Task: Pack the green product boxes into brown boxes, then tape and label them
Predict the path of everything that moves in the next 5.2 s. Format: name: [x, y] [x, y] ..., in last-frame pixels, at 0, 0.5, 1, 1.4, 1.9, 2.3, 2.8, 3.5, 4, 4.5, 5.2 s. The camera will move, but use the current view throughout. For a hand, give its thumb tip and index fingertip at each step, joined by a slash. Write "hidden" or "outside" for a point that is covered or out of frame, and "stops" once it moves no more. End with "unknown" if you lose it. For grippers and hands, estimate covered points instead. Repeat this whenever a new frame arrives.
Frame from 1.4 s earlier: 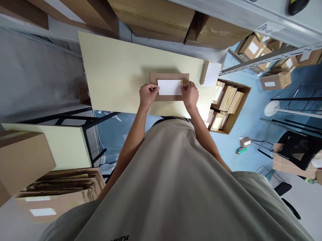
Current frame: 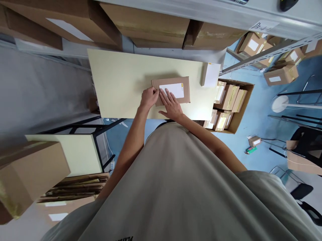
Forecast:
small taped brown box: [171, 90] [171, 90] [171, 91] [173, 92] [187, 108] [186, 109] [186, 109] [211, 111] [234, 130] [234, 124] [234, 124]
white shipping label: [172, 90] [174, 90] [171, 90] [175, 83] hidden hidden hidden [227, 107] hidden hidden hidden
left hand: [157, 90]/[156, 95] [155, 89]/[157, 95] [150, 92]/[153, 97] [155, 102]/[157, 99] [171, 112]/[170, 106] [227, 6]/outside [190, 26]/[187, 15] [207, 108]/[204, 106] [243, 121]/[250, 119] [228, 113]/[230, 112] [131, 125]/[134, 122]
right hand: [158, 112]/[159, 91] [153, 102]/[155, 86] [181, 102]/[192, 92] [188, 104]/[188, 97] [202, 118]/[201, 111] outside [268, 23]/[262, 4] [230, 125]/[224, 122] [249, 142]/[242, 140] [242, 136]/[234, 136] [152, 122]/[155, 120]

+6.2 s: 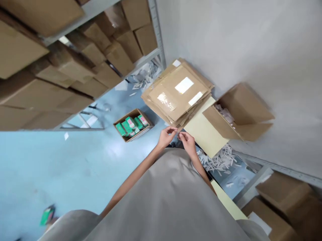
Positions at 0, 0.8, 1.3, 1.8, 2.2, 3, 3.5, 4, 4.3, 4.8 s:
green product box with pink picture: [130, 123] [130, 123] [130, 123] [130, 124] [130, 125] [136, 132] [166, 180] outside outside outside
left hand: [177, 130]/[177, 130] [114, 133]/[117, 131] [119, 126]/[122, 124] [128, 123]/[127, 119] [128, 123]/[127, 118] [130, 132]/[135, 125] [162, 168]/[164, 164] outside outside outside
right hand: [179, 134]/[178, 133] [112, 134]/[115, 134] [125, 132]/[125, 133] [130, 129]/[131, 130] [132, 130]/[133, 130] [138, 139]/[140, 141] [167, 195]/[167, 195] outside outside outside

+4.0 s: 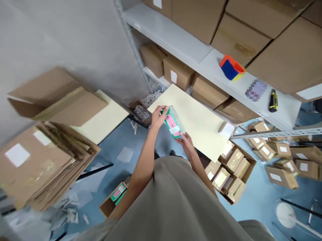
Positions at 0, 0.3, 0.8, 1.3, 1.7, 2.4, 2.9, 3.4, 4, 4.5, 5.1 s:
green product box with pink picture: [174, 123] [185, 111] [181, 90] [183, 90] [183, 87] [193, 91] [189, 91] [190, 90] [182, 89] [182, 88] [186, 93]
left hand: [167, 107]/[167, 108] [179, 92]/[182, 95] [183, 76]/[184, 76] [188, 76]/[188, 72] [185, 74]/[186, 75] [189, 77]/[187, 76] [190, 80]/[188, 79] [185, 87]/[183, 84] [177, 96]/[173, 95] [178, 100]/[174, 93] [180, 100]/[174, 97]
right hand: [179, 132]/[181, 134] [189, 121]/[188, 126] [184, 101]/[177, 107] [175, 100]/[185, 101] [179, 97]/[182, 100] [190, 101]/[192, 104] [192, 100]/[194, 102] [187, 99]/[189, 102] [180, 98]/[180, 101] [185, 79]/[192, 79] [193, 85]/[196, 86]

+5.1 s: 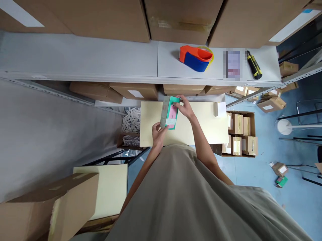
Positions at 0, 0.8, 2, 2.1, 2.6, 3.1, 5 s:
green product box with pink picture: [170, 113] [171, 117] [171, 116] [170, 116] [159, 126] [161, 120] [145, 114]
left hand: [169, 125]/[161, 124] [171, 130]/[168, 129] [167, 128]/[165, 127] [168, 129]/[165, 129] unknown
right hand: [172, 102]/[174, 99] [170, 105]/[172, 102] [171, 106]/[173, 103] [170, 106]/[173, 103] [159, 137]/[157, 130] [159, 128]/[158, 119] unknown

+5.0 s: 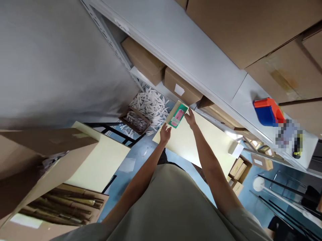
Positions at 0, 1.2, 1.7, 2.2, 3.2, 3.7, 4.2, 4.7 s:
folding brown carton with old white labels: hidden outside outside outside [143, 211] [213, 193] [222, 167] [216, 157]
left hand: [173, 126]/[169, 123] outside outside outside [120, 238]/[122, 210] [188, 182]/[184, 172] unknown

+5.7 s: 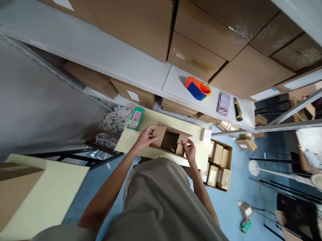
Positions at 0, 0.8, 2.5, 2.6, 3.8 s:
left hand: [157, 138]/[154, 126] [161, 148]/[160, 139] [163, 135]/[158, 129] [163, 133]/[158, 127] [164, 127]/[160, 127]
right hand: [183, 141]/[185, 140] [184, 148]/[183, 139] unknown

